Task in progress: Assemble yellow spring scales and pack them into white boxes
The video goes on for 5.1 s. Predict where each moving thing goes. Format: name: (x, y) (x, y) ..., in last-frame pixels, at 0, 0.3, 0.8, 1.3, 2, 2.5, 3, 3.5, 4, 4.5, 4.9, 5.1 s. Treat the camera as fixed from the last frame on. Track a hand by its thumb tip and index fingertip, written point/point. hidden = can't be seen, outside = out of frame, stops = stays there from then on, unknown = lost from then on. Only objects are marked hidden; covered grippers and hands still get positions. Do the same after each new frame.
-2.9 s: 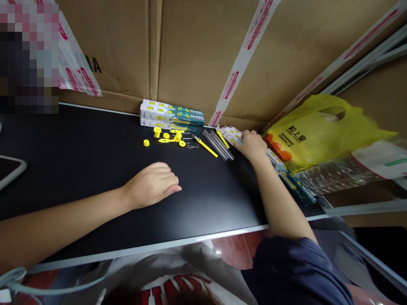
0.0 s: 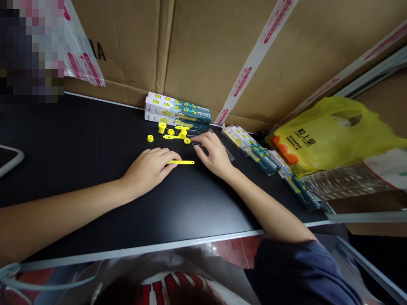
long yellow scale rod with spring: (178, 162) (178, 162) (174, 157) (173, 157) (176, 161) (183, 171) (179, 162) (175, 167) (173, 164) stops
yellow ring cap: (187, 141) (191, 147) (191, 150) (190, 154) (185, 160) (173, 170) (165, 163) hidden hidden hidden hidden hidden
metal wire hook: (198, 144) (198, 144) (198, 144) (198, 144) (198, 144) (198, 144) (198, 144) (198, 144) (198, 144) (204, 152) (202, 152) (204, 161)
left hand: (175, 163)/(179, 163) (176, 164)/(179, 163) (174, 159)/(177, 158) (174, 159)/(176, 157) (176, 165)/(179, 161) (179, 174)/(188, 158) (179, 167)/(180, 155) (180, 169)/(181, 160) (175, 166)/(184, 160) (175, 164)/(181, 161) stops
right hand: (194, 148)/(189, 143) (192, 151)/(189, 147) (189, 154)/(187, 148) (188, 159)/(187, 150) (182, 167)/(183, 158) (173, 178)/(173, 168) (184, 161)/(190, 164) (179, 168)/(188, 170) (204, 147)/(200, 144) (212, 159)/(210, 160) (206, 155)/(204, 153) (209, 162)/(205, 160)

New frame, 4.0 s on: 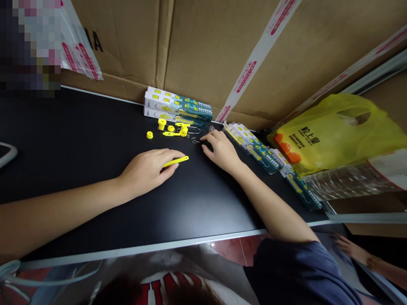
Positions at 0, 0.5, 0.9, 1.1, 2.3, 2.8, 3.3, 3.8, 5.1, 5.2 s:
metal wire hook: (198, 141) (205, 150) (203, 150) (205, 159) (183, 167) (178, 165) (180, 166) (179, 167) stops
left hand: (175, 164)/(185, 158) (175, 162)/(181, 158) (174, 163)/(181, 159) (175, 163)/(181, 159) (180, 167)/(179, 173) (177, 156)/(168, 173) (177, 168)/(177, 175) (175, 169)/(167, 176) stops
right hand: (205, 145)/(201, 142) (212, 157)/(211, 158) (207, 152)/(204, 150) (210, 160)/(206, 158) (186, 166)/(195, 162) (182, 167)/(188, 167) (183, 167)/(189, 171) (181, 169)/(185, 173) stops

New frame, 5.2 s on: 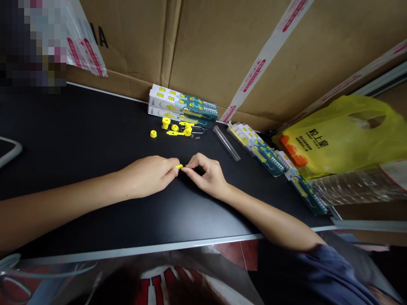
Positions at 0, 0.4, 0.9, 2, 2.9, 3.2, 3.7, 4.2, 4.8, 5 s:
long yellow scale rod with spring: (178, 167) (178, 167) (178, 167) (179, 165) (181, 162) (181, 162) (183, 164) (187, 169) (179, 149) (177, 147)
yellow ring cap: hidden hidden hidden hidden hidden hidden hidden hidden (174, 147) (168, 140)
left hand: (177, 170)/(170, 178) (177, 170)/(173, 178) (176, 170)/(173, 178) (178, 166)/(180, 168) (181, 165)/(179, 166) (180, 164)/(179, 164) (182, 165)/(176, 166) (188, 170)/(179, 170) (161, 118)/(182, 144) (168, 129)/(178, 137)
right hand: (182, 169)/(191, 174) (182, 167)/(190, 171) (180, 167)/(190, 171) (181, 166)/(189, 170) (184, 163)/(191, 171) (183, 164)/(191, 171) (183, 169)/(190, 175) (190, 167)/(183, 165) (194, 157)/(196, 163) (190, 159)/(193, 164)

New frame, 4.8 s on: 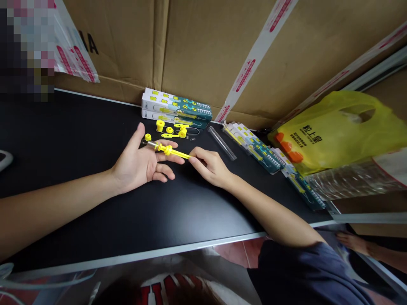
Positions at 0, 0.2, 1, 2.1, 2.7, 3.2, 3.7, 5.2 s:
long yellow scale rod with spring: (174, 152) (172, 149) (162, 144) (155, 142) (159, 148) (166, 148) (166, 154) (163, 171)
yellow ring cap: (168, 150) (162, 144) (176, 158) (156, 162) (156, 166) (162, 167) (157, 171) (154, 182)
metal wire hook: hidden hidden (182, 163) (164, 169) hidden hidden hidden (148, 190)
flat yellow slotted adjuster piece: (169, 136) (169, 136) (169, 136) (169, 136) (169, 136) (169, 136) (169, 136) (197, 152)
left hand: (153, 122)/(177, 146) (161, 132)/(172, 140) (158, 132)/(167, 129) (161, 134)/(169, 136) (165, 143)/(170, 143) (174, 149)/(169, 144) (169, 155)/(167, 148) (177, 162)/(167, 162)
right hand: (189, 159)/(192, 165) (185, 161)/(189, 166) (182, 166)/(184, 168) (176, 179)/(168, 173) (177, 176)/(170, 173) (183, 164)/(178, 164) (190, 155)/(185, 155) (195, 156)/(199, 154)

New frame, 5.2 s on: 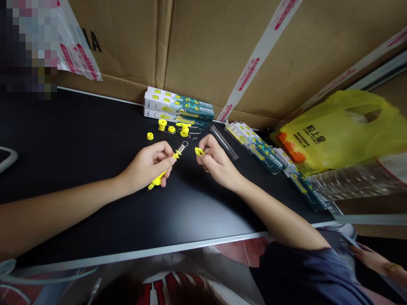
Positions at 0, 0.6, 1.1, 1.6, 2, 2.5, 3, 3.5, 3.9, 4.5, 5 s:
long yellow scale rod with spring: (165, 169) (176, 163) (169, 169) (168, 170) (168, 170) (163, 176) (158, 182) (157, 183) stops
yellow ring cap: (156, 180) hidden hidden hidden hidden hidden (150, 194) stops
metal wire hook: (151, 188) (144, 196) hidden hidden hidden hidden (136, 206) stops
flat yellow slotted adjuster piece: (200, 152) (202, 154) (203, 157) (202, 158) (200, 158) (192, 161) (183, 159) (180, 160) (178, 163) stops
left hand: (179, 161)/(169, 161) (182, 167)/(180, 167) (182, 167)/(180, 176) (180, 167)/(178, 176) (180, 168)/(181, 167) (178, 158)/(176, 162) (178, 157)/(172, 163) stops
right hand: (198, 155)/(201, 153) (187, 158)/(188, 158) (185, 165)/(187, 163) (185, 165)/(187, 164) (183, 167)/(186, 166) (191, 157)/(191, 162) (186, 159)/(189, 162) (184, 161)/(189, 164) (182, 164)/(189, 166) (178, 169)/(185, 169) (181, 163)/(189, 166)

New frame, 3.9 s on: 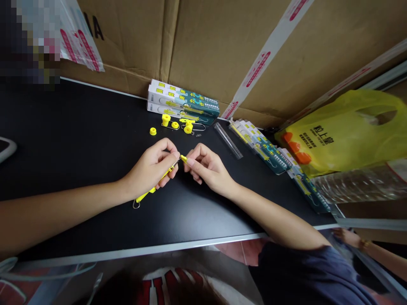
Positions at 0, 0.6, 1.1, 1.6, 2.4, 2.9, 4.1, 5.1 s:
yellow ring cap: (152, 190) (152, 190) (152, 190) (153, 190) (149, 195) (144, 192) (150, 198) (153, 202)
metal wire hook: (136, 204) (136, 205) (136, 204) (138, 206) (147, 201) (139, 199) (153, 210) (156, 212)
flat yellow slotted adjuster piece: (185, 159) (184, 159) (185, 159) (183, 160) (194, 155) (193, 156) (194, 153) (190, 149)
left hand: (180, 155)/(175, 158) (181, 155)/(175, 159) (180, 155)/(175, 158) (180, 155)/(174, 157) (183, 156)/(181, 158) (183, 156)/(181, 162) (189, 161)/(183, 163) (187, 159)/(180, 164)
right hand: (187, 161)/(193, 164) (182, 166)/(189, 167) (185, 160)/(193, 163) (181, 166)/(190, 167) (188, 159)/(190, 150) (189, 160)/(194, 159) (198, 150)/(194, 146) (202, 140)/(198, 132)

